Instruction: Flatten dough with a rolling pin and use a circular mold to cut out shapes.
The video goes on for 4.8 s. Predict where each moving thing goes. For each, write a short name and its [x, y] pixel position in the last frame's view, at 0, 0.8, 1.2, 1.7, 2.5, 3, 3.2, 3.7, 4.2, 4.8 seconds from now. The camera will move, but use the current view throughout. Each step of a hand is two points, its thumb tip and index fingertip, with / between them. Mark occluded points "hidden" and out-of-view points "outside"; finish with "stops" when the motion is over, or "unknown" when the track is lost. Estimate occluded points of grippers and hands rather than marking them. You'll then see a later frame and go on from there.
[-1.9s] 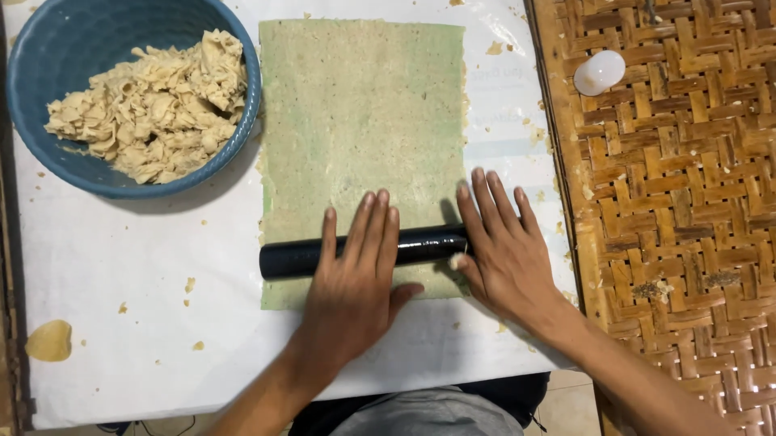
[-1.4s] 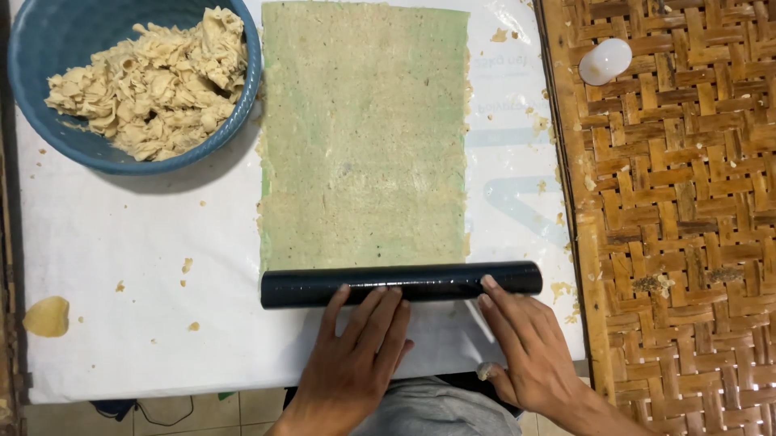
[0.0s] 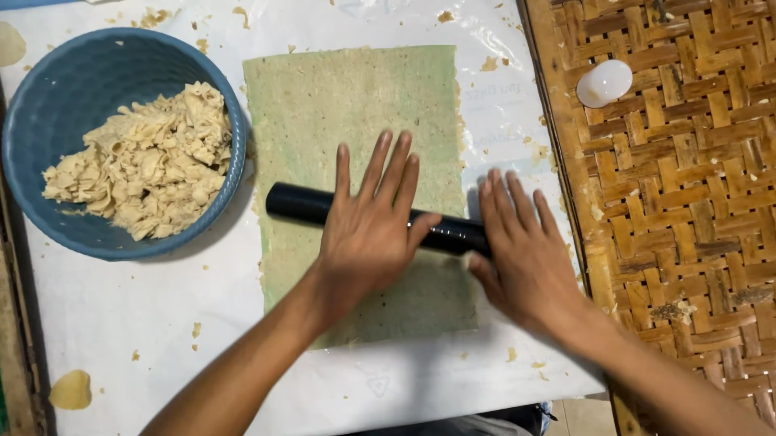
black rolling pin: [400, 226] [402, 233] [422, 212] [459, 166] [490, 127] [640, 108] [631, 110] [638, 124] stops
left hand: [441, 215]/[410, 157] [370, 241]/[403, 211] [420, 231]/[426, 171] [518, 149]/[518, 77] [246, 276]/[226, 234] [241, 276]/[249, 303] [233, 288]/[239, 293] [256, 318]/[261, 343] [222, 330]/[262, 315] [328, 390]/[331, 325]
right hand: [469, 255]/[486, 180] [469, 329]/[500, 256] [448, 334]/[479, 260] [511, 266]/[551, 196] [514, 219]/[574, 154] [634, 172]/[703, 142] [621, 174]/[689, 136] [485, 324]/[475, 292] [498, 290]/[480, 274] [496, 280]/[483, 273]

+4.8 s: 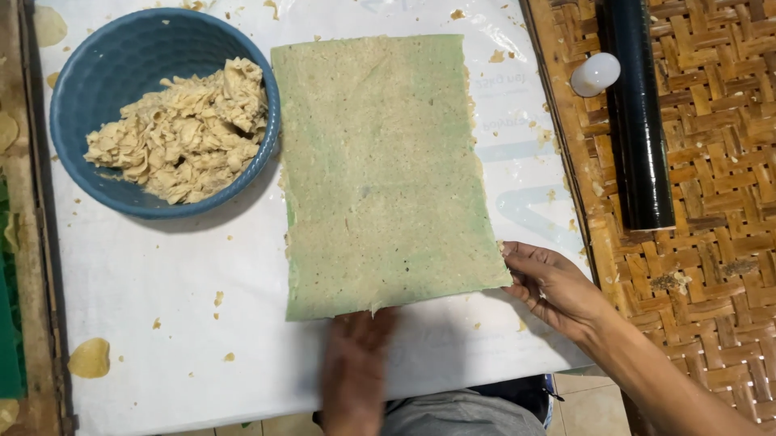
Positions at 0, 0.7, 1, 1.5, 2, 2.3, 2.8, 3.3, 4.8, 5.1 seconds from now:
green sheet with flattened dough: [383, 173] [377, 174] [380, 172] [379, 172] [378, 172] [372, 172] [373, 171] [377, 158] [378, 146] [376, 147]
left hand: [355, 351]/[353, 297] [450, 346]/[424, 270] [450, 347]/[423, 268] [438, 343]/[424, 279] [473, 328]/[456, 262] [461, 314]/[452, 264] [459, 317]/[442, 264] [451, 303]/[441, 262] [442, 290]/[432, 264] [442, 289]/[428, 259]
right hand: [511, 257]/[497, 253] [493, 196]/[477, 191] [501, 190]/[489, 179] [491, 170]/[480, 167] [487, 185]/[476, 183] [485, 182]/[471, 181] [475, 141]/[470, 144] [478, 81]/[470, 99] [472, 24]/[467, 43] outside/[463, 21]

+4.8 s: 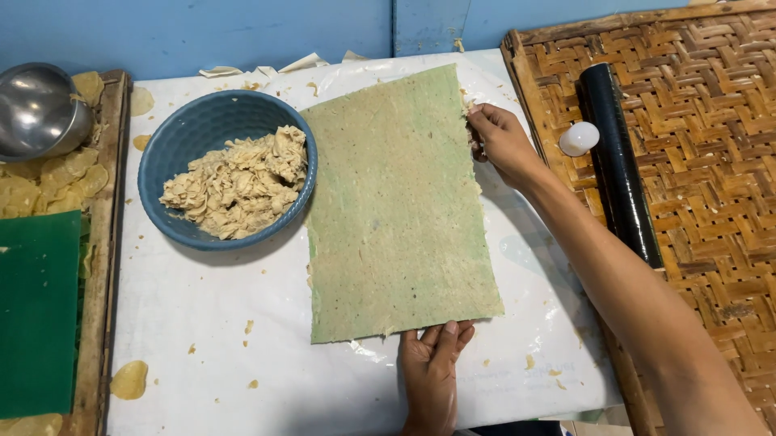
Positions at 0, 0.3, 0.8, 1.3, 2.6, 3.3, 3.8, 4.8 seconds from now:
green sheet with flattened dough: [395, 206] [394, 206] [394, 207] [395, 213] [411, 225] [453, 245] [452, 242] [444, 237]
left hand: [451, 329]/[443, 306] [452, 327]/[439, 302] [453, 327]/[436, 302] [455, 329]/[437, 302] [341, 318]/[300, 307] [291, 385]/[250, 373] [296, 373]/[258, 369] [298, 372]/[258, 366]
right hand: [470, 112]/[467, 126] [472, 93]/[463, 110] [478, 87]/[461, 105] [476, 114]/[468, 140] [498, 156]/[484, 157] [361, 237]/[369, 196] [351, 226]/[359, 185] [347, 296]/[352, 238]

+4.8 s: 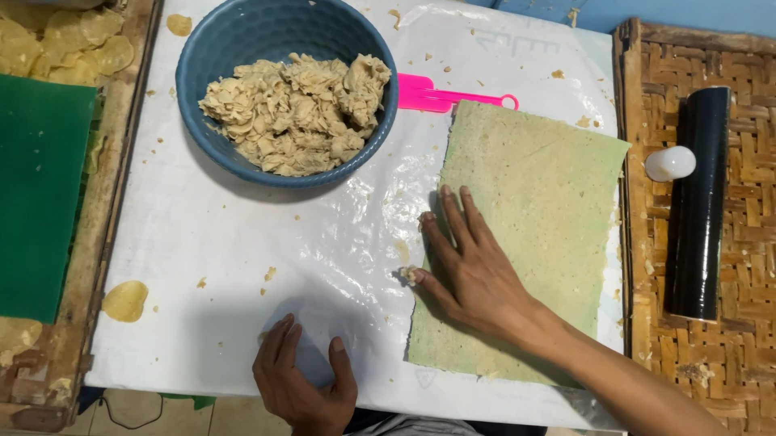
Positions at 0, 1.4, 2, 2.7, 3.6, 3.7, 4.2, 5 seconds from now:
small white circular mold: [669, 163] [669, 163] [669, 163] [669, 163] [669, 163] [669, 163] [649, 170] [555, 109]
left hand: [335, 342]/[298, 329] [337, 342]/[305, 330] [336, 342]/[307, 330] [335, 340]/[310, 330] [331, 342]/[306, 331] [332, 342]/[307, 332] [401, 243]/[402, 213] [444, 129]/[463, 105]
right hand: [410, 277]/[426, 213] [386, 122]/[376, 107] [379, 126]/[379, 118] [380, 109]/[378, 93] [391, 211]/[376, 175] [438, 194]/[442, 168] [666, 184]/[670, 151] [583, 94]/[564, 94]

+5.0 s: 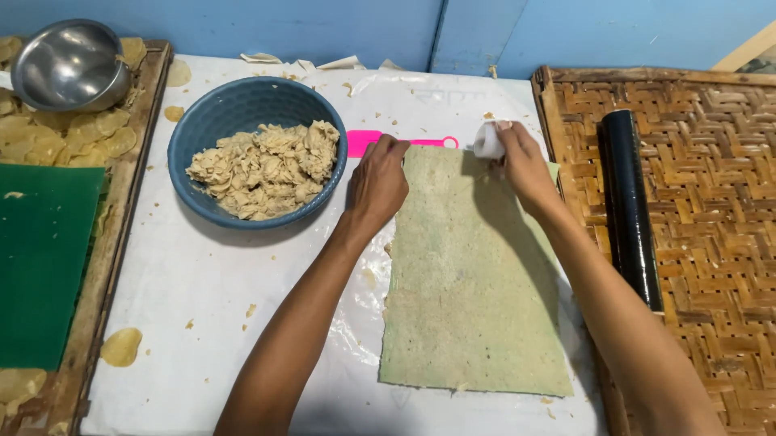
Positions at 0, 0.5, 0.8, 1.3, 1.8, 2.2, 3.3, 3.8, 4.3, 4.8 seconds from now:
green sheet with flattened dough: [477, 266] [488, 292] stops
small white circular mold: [490, 142] [415, 201] [409, 203] [408, 206] [406, 206] [443, 196] [447, 191] [461, 197] [457, 196] [489, 193]
left hand: [393, 167]/[407, 146] [372, 200]/[390, 191] [376, 200]/[391, 190] [377, 200]/[390, 192] [379, 199]/[391, 194] [376, 201]/[390, 195] [374, 201]/[390, 194] stops
right hand: [496, 127]/[484, 128] [413, 213]/[414, 182] [408, 215]/[411, 188] [408, 217]/[417, 196] [408, 214]/[417, 195] [440, 203]/[448, 179] [449, 199]/[457, 179] [460, 203]/[467, 185] [453, 203]/[465, 188] [489, 200]/[493, 182]

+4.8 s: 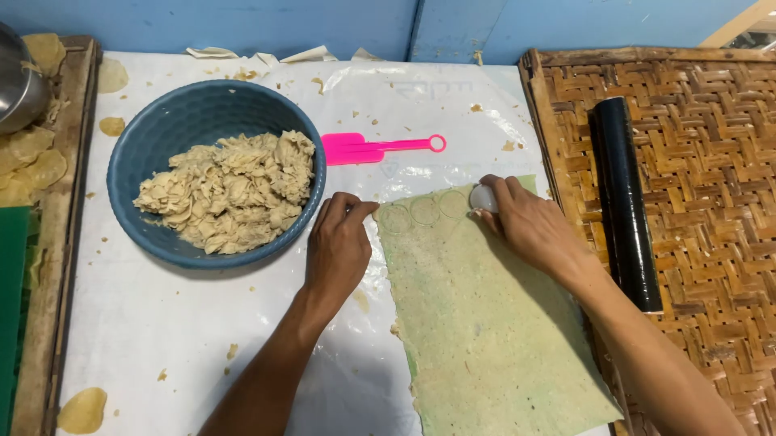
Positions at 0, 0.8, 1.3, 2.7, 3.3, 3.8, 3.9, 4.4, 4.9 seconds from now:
small white circular mold: [483, 199] [490, 188] [503, 196] [526, 193] [435, 239] [391, 245] [393, 249] [422, 232] [421, 237]
right hand: [484, 206]/[486, 185] [493, 201]/[495, 178] [501, 199]/[508, 183] [523, 200]/[541, 191] [436, 254]/[442, 222] [388, 257]/[403, 228] [396, 260]/[404, 231] [423, 243]/[429, 215] [419, 248]/[431, 223]

